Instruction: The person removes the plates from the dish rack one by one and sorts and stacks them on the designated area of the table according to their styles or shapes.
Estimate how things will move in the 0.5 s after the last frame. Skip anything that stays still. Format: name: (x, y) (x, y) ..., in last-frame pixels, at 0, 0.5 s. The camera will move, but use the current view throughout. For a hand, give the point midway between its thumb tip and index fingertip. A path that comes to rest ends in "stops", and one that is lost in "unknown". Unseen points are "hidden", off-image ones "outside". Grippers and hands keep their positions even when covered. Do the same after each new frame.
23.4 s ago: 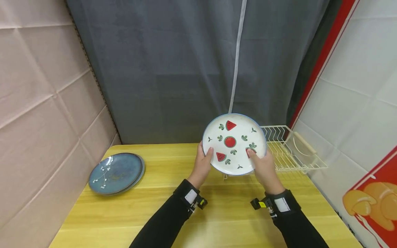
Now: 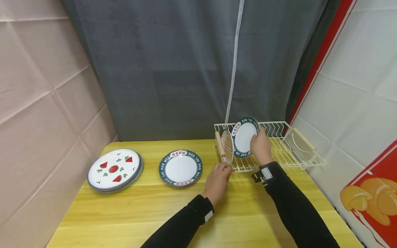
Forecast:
smaller teal-rimmed lettered plate: (246, 137) (257, 125)
right hand: (262, 131) (277, 122)

